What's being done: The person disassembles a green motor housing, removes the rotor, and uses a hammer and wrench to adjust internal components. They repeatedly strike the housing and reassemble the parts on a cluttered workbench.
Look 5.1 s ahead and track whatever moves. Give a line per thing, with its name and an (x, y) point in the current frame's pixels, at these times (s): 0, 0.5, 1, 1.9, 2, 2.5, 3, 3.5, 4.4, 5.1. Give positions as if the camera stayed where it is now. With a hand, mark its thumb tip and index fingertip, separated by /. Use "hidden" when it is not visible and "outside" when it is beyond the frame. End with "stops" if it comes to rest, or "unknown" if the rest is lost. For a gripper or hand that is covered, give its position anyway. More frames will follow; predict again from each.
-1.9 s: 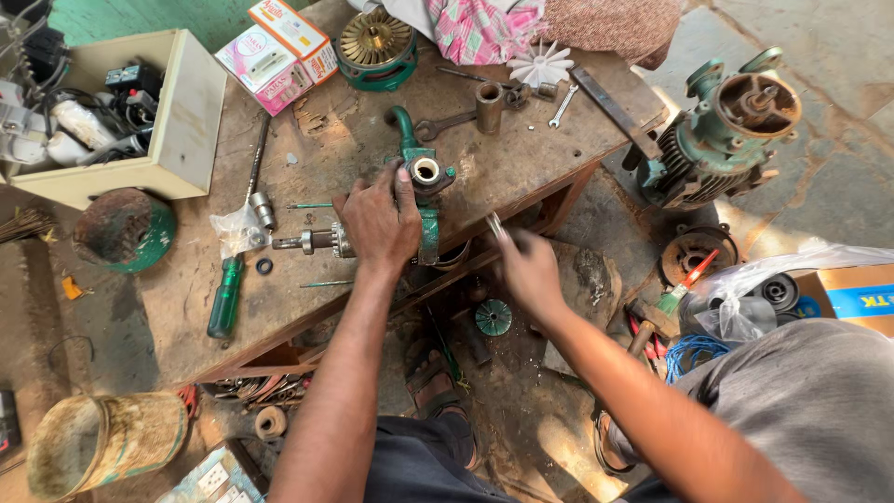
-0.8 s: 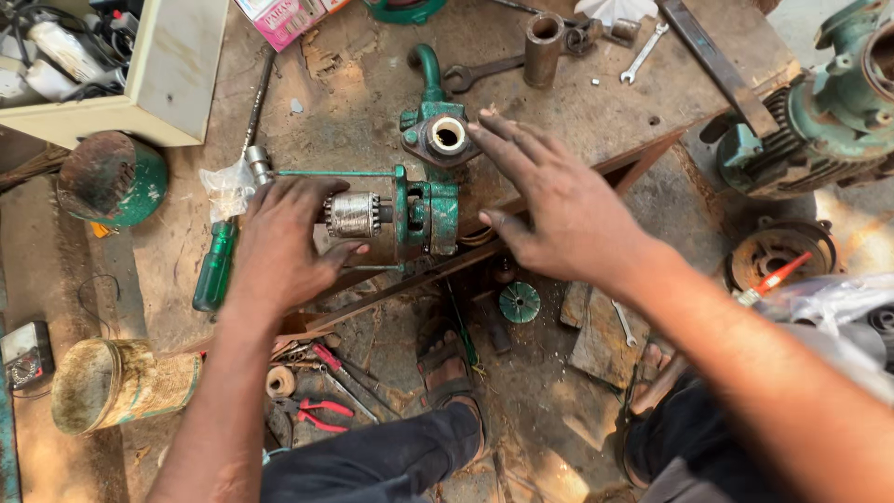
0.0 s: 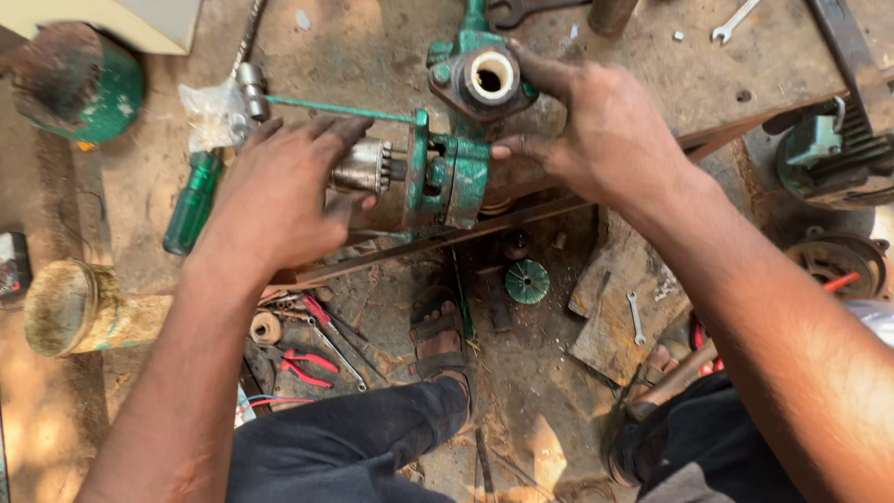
green pump housing with rotor: (444, 151) (440, 149) (440, 163) (527, 93) (527, 93) (500, 118) (738, 261) (823, 407) (657, 280) (657, 259)
curved green pipe: (475, 11) (470, 6) (465, 1) outside outside outside hidden (858, 236) (590, 265) hidden
wooden-handled hammer: (677, 380) (677, 380) (677, 380) (677, 380) (677, 380) (695, 362) (686, 377) stops
left hand: (374, 202)/(372, 123) (343, 172)/(367, 132) (349, 200)/(365, 142) (420, 156)/(394, 88) (469, 126)/(432, 54) (522, 125)/(442, 87) (540, 209)/(453, 186) (807, 407)/(759, 351) (636, 293)/(615, 304) (609, 283)/(578, 291)
right hand: (498, 161)/(511, 46) (510, 161)/(521, 56) (499, 164)/(517, 66) (677, 353)/(683, 360) (674, 353)/(675, 366) (673, 354)/(678, 366) (827, 330)/(807, 338) (767, 464)/(821, 375) (693, 316)/(654, 235) (744, 315)/(775, 327)

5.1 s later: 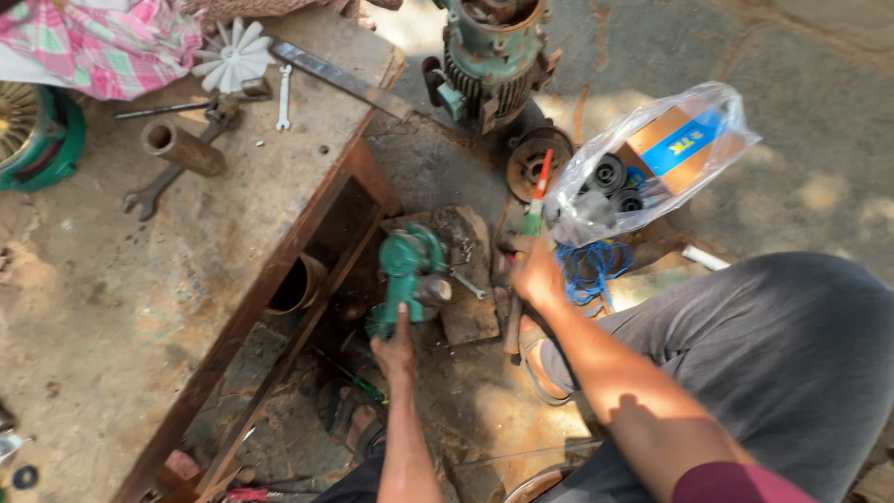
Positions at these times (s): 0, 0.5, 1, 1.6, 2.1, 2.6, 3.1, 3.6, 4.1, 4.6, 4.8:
green pump housing with rotor: (411, 272) (394, 278) (402, 289) (413, 287) (430, 289) (430, 291) (417, 295) stops
left hand: (405, 311)/(402, 330) (399, 308)/(391, 336) (425, 327)/(402, 344) (419, 343)/(406, 338) (426, 346)/(415, 345) (428, 344)/(415, 340) (417, 348)/(406, 355) (427, 348)/(422, 355) (425, 354)/(417, 362) (425, 353)/(425, 359) (429, 364)/(418, 364)
right hand: (498, 257)/(524, 247) (424, 231)/(441, 221) (412, 263)/(413, 234) (427, 255)/(424, 232) (419, 262)/(458, 230) (419, 263)/(459, 231) (406, 270)/(454, 227) (402, 280)/(440, 233) (400, 281)/(438, 228) (405, 278)/(439, 228) (408, 278)/(440, 226)

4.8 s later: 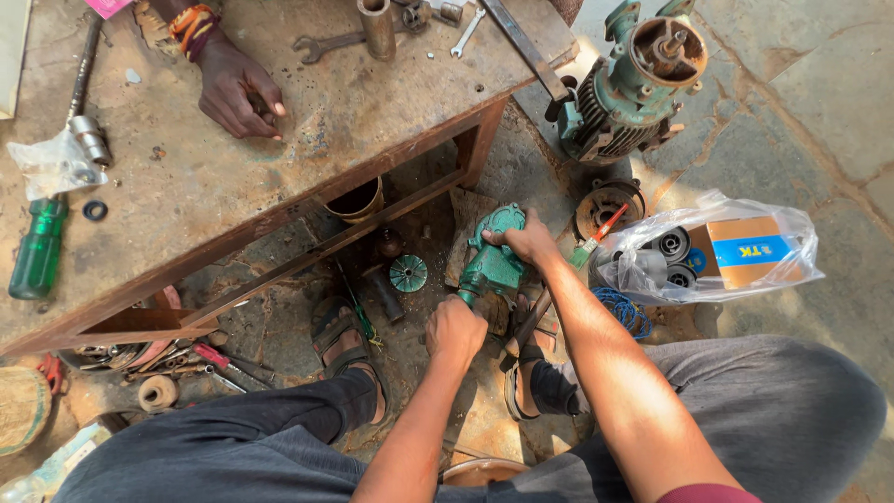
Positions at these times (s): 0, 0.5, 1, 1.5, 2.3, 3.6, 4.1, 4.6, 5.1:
green pump housing with rotor: (494, 254) (500, 251) (520, 249) (515, 245) (516, 248) (501, 239) (494, 241) (492, 243) (499, 244)
curved green pipe: (464, 299) (460, 290) (474, 278) (465, 277) (465, 270) (454, 279) (437, 288) (453, 299) (396, 276)
left hand: (471, 314)/(459, 311) (461, 305)/(453, 300) (491, 287)/(490, 284) (476, 273)/(470, 279) (451, 311)/(454, 272) (464, 302)/(434, 279) (406, 276)/(416, 288) (438, 297)/(455, 315) (378, 265)/(390, 297)
right hand: (487, 236)/(530, 211) (493, 229)/(534, 217) (522, 219)/(538, 222) (523, 216)/(546, 227) (522, 214)/(549, 230) (505, 215)/(549, 216) (495, 219)/(542, 212) stops

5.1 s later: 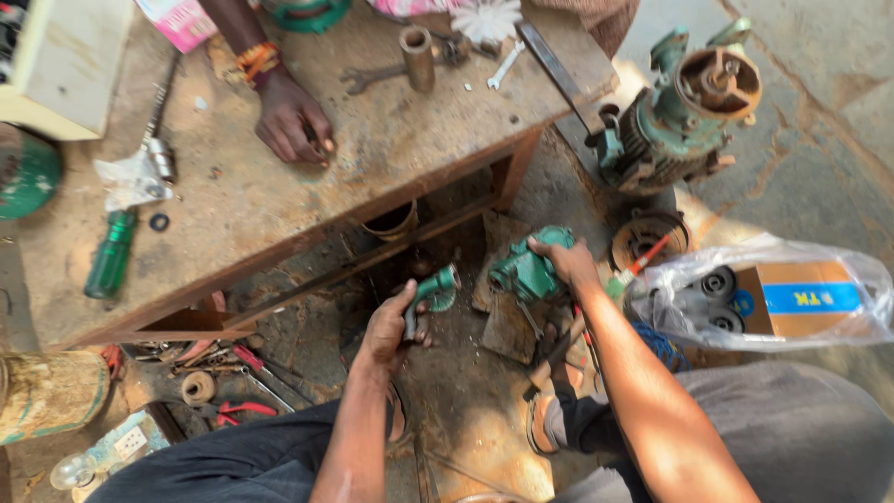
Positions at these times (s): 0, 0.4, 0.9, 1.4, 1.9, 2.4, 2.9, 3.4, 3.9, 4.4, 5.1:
green pump housing with rotor: (532, 267) (531, 271) (531, 271) (528, 276) (522, 274) (519, 287) (513, 291) (518, 290) (533, 298) (522, 284) (507, 268)
curved green pipe: (425, 293) (389, 288) (368, 316) (360, 169) (361, 15) hidden hidden hidden hidden hidden hidden
wooden-handled hammer: (557, 354) (557, 354) (557, 354) (557, 354) (557, 354) (557, 354) (563, 349) (587, 330) (610, 299) (595, 291) (571, 288)
left hand: (410, 281)/(419, 312) (364, 260)/(379, 310) (349, 270)/(376, 325) (364, 168)/(378, 179) (376, 153)/(392, 162) (514, 297)/(486, 280) (527, 302)/(500, 301) (535, 295)/(514, 294) (546, 323)/(535, 299) (531, 301)/(521, 286) (514, 295)/(477, 268)
right hand: (532, 244)/(583, 244) (529, 247)/(580, 246) (528, 249)/(579, 245) (525, 255)/(580, 248) (518, 247)/(571, 242) (507, 270)/(571, 259) (570, 287)/(591, 291) (578, 326)/(579, 328) (595, 344)/(600, 346) (592, 333)/(593, 357) (567, 330)/(565, 350)

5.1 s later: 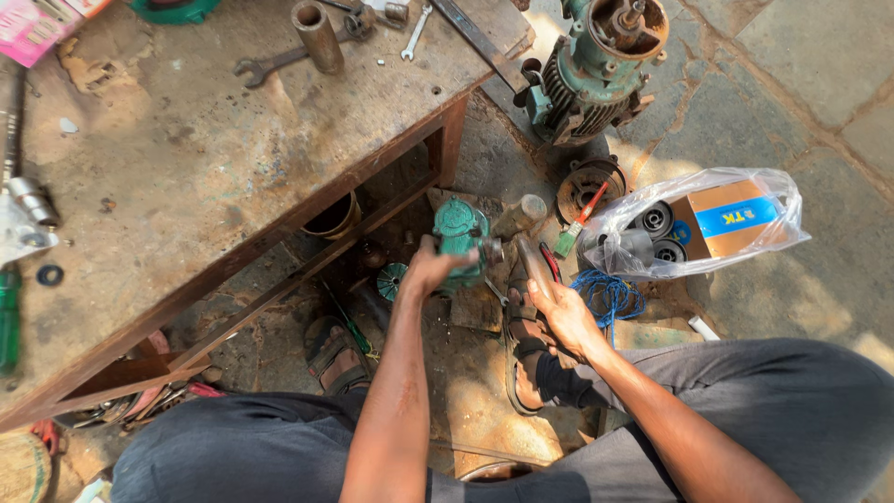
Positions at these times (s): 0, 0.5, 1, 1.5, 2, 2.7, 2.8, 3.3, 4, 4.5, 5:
green pump housing with rotor: (460, 240) (452, 252) (475, 247) (493, 253) (490, 250) (497, 246) (508, 260) (479, 238) stops
wooden-handled hammer: (527, 246) (516, 256) (561, 248) (560, 256) (540, 256) (559, 247) (584, 247) (541, 242) (522, 253) (515, 253) (527, 235)
left hand: (473, 265)/(430, 247) (460, 307)/(422, 258) (466, 294)/(444, 251) (467, 266)/(468, 248) (463, 292)/(463, 248) (468, 294)/(469, 254) (475, 293)/(474, 256) (462, 282)/(453, 243) (488, 299)/(452, 253) (483, 302)/(458, 262) (483, 300)/(465, 265)
right hand: (532, 288)/(533, 308) (526, 302)/(513, 307) (560, 297)/(565, 298) (567, 290)/(565, 300) (557, 282)/(557, 288) (564, 274)/(568, 298) (581, 275)/(578, 296) (555, 281)/(559, 302) (535, 285)/(547, 302) (534, 280)/(545, 291) (545, 280)/(549, 283)

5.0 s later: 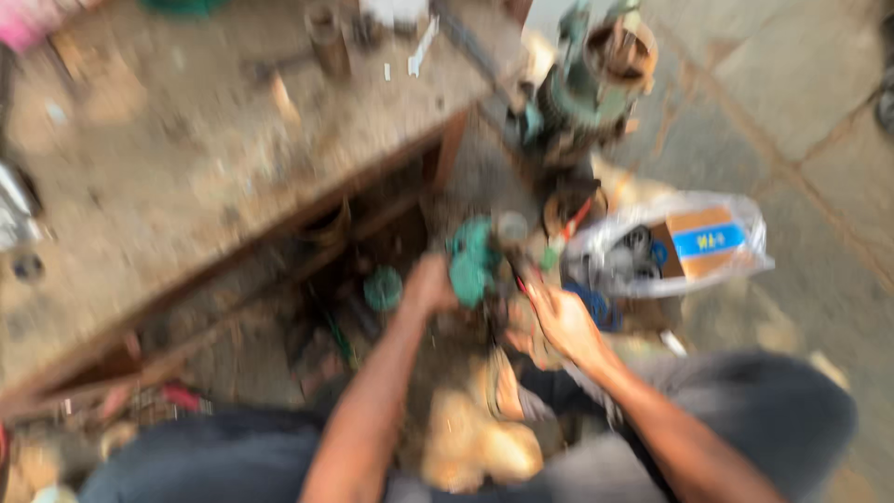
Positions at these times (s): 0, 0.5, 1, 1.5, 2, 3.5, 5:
green pump housing with rotor: (472, 260) (480, 259) (481, 259) (477, 273) (457, 259) outside outside
wooden-handled hammer: (518, 254) (556, 250) (575, 225) (614, 266) (558, 294) hidden hidden
left hand: (473, 315)/(457, 278) (476, 315)/(454, 274) (475, 315)/(453, 278) (479, 301)/(459, 262) (462, 317)/(431, 273) outside outside
right hand: (537, 301)/(539, 304) (563, 291)/(559, 315) (580, 279)/(575, 295) (599, 278)/(596, 285) (557, 300)/(557, 327) outside/(532, 450) outside/(452, 430)

